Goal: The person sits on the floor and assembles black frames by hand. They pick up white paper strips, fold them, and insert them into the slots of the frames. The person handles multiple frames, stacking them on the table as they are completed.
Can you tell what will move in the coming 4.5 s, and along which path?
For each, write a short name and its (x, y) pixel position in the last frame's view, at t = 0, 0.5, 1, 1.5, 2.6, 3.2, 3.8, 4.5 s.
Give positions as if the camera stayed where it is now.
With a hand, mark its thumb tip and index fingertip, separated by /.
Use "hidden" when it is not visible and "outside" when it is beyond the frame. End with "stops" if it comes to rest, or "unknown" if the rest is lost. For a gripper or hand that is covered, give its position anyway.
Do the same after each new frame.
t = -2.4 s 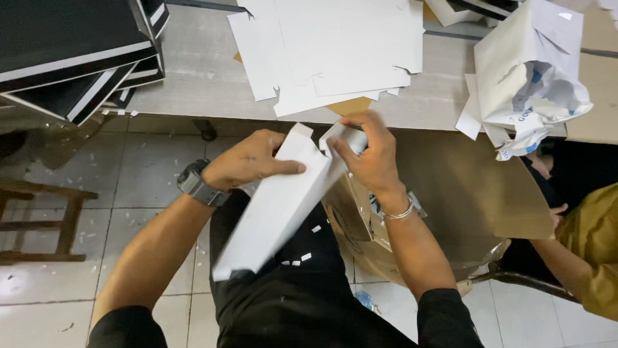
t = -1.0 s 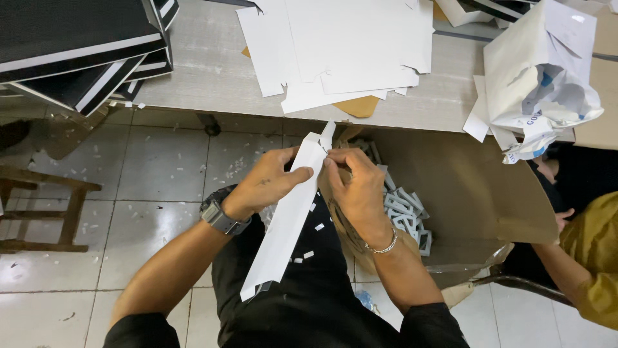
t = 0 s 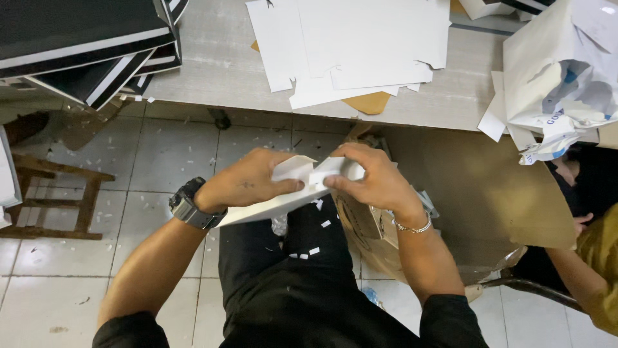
white and black folding cardboard box blank: (290, 193) (302, 196) (305, 201) (305, 214) (287, 219) (287, 231) (283, 235) (285, 227)
left hand: (302, 183)/(308, 168) (310, 201)/(318, 193) (310, 210)/(318, 206) (313, 223)/(314, 219) (313, 211)/(305, 214) (324, 212)/(316, 215) (318, 180)/(306, 192) (321, 170)/(310, 180)
right hand: (325, 180)/(329, 166) (326, 208)/(332, 186) (324, 220)/(330, 198) (321, 234)/(320, 211) (328, 224)/(330, 217) (336, 226)/(335, 208) (331, 186)/(334, 183) (343, 173)/(345, 176)

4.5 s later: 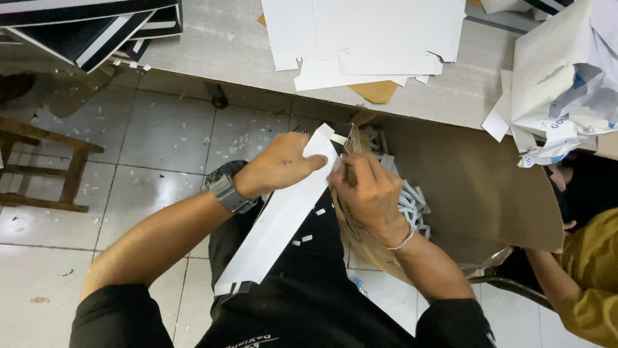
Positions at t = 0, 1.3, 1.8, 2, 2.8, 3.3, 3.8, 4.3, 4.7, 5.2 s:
white and black folding cardboard box blank: (282, 213) (292, 208) (303, 207) (292, 197) (303, 199) (300, 203) (307, 185) (333, 174) (313, 179) (296, 186)
left hand: (323, 157)/(311, 166) (318, 209)/(319, 200) (318, 212)/(321, 202) (318, 214)/(324, 203) (323, 211)/(329, 191) (329, 209)/(318, 200) (288, 170)/(292, 148) (240, 186)/(266, 126) (313, 189)/(310, 164) (309, 180)/(296, 168)
right hand: (345, 162)/(347, 164) (321, 228)/(334, 224) (324, 235)/(327, 227) (328, 231)/(327, 221) (325, 218)/(334, 212) (349, 190)/(349, 180) (415, 132)/(383, 130) (379, 139)/(381, 142) (348, 138)/(367, 122) (325, 165)/(320, 171)

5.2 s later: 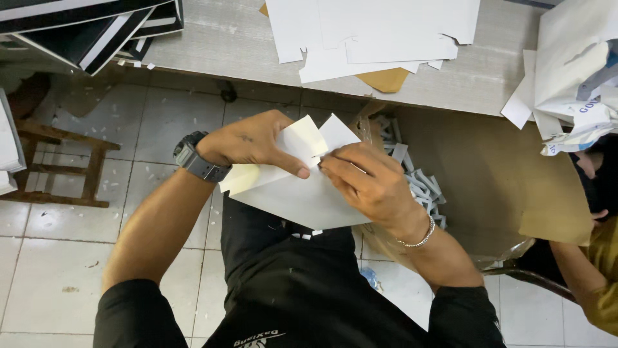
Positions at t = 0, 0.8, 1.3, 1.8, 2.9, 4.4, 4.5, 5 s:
white and black folding cardboard box blank: (299, 182) (302, 185) (298, 183) (300, 148) (347, 181) (359, 162) (356, 162) (295, 175)
left hand: (313, 176)/(300, 163) (322, 178)/(310, 165) (328, 173)/(312, 162) (283, 147)/(295, 138) (298, 212)/(304, 192) (314, 190)/(311, 181) (313, 181)/(307, 173) (302, 140)/(313, 122)
right hand: (328, 160)/(323, 166) (329, 162)/(327, 165) (329, 161)/(330, 161) (402, 122)/(401, 111) (314, 177)/(329, 177) (321, 168)/(329, 166) (321, 160)/(327, 160) (351, 111)/(361, 95)

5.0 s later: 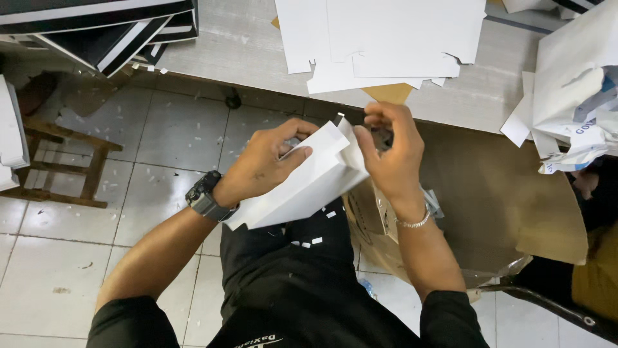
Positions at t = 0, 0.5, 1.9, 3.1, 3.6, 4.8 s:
white and black folding cardboard box blank: (301, 182) (287, 195) (281, 205) (303, 174) (301, 178) (306, 157)
left hand: (310, 149)/(320, 131) (315, 154)/(332, 127) (307, 174)/(318, 160) (310, 145)/(318, 137) (304, 140)/(314, 136) (330, 164)/(333, 150)
right hand: (358, 123)/(369, 108) (332, 131)/(334, 129) (334, 165)/(331, 163) (327, 149)/(331, 142) (332, 141)/(336, 133) (336, 164)/(339, 145)

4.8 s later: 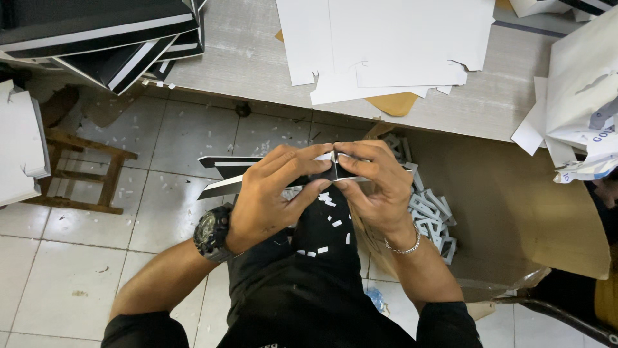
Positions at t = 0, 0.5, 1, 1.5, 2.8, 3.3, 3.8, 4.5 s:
white and black folding cardboard box blank: (304, 172) (304, 169) (306, 178) (321, 179) (300, 208) (297, 204) (291, 187) (295, 206)
left hand: (328, 179)/(330, 166) (332, 177)/(338, 166) (339, 162)/(342, 159) (243, 109)/(240, 95) (333, 142)/(338, 120) (333, 139)/(343, 121) (303, 144)/(316, 123) (316, 153)/(326, 126)
right hand: (334, 179)/(337, 160) (338, 177)/(343, 158) (346, 159)/(353, 144) (385, 170)/(404, 133) (341, 132)/(342, 132) (352, 125)/(354, 132) (414, 118)/(426, 96) (352, 149)/(359, 103)

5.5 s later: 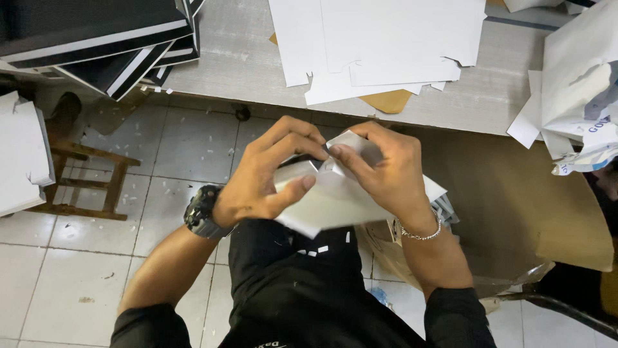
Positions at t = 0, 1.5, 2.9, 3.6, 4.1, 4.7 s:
white and black folding cardboard box blank: (333, 191) (305, 180) (310, 205) (310, 178) (322, 179) (311, 197)
left hand: (313, 178)/(324, 158) (328, 193)/(318, 173) (325, 164)/(314, 147) (222, 131)/(233, 126) (320, 136)/(329, 128) (323, 147)/(329, 129)
right hand: (335, 145)/(342, 144) (324, 184)/(326, 164) (308, 160)/(318, 154) (373, 118)/(368, 111) (363, 115)/(376, 105) (331, 132)/(329, 132)

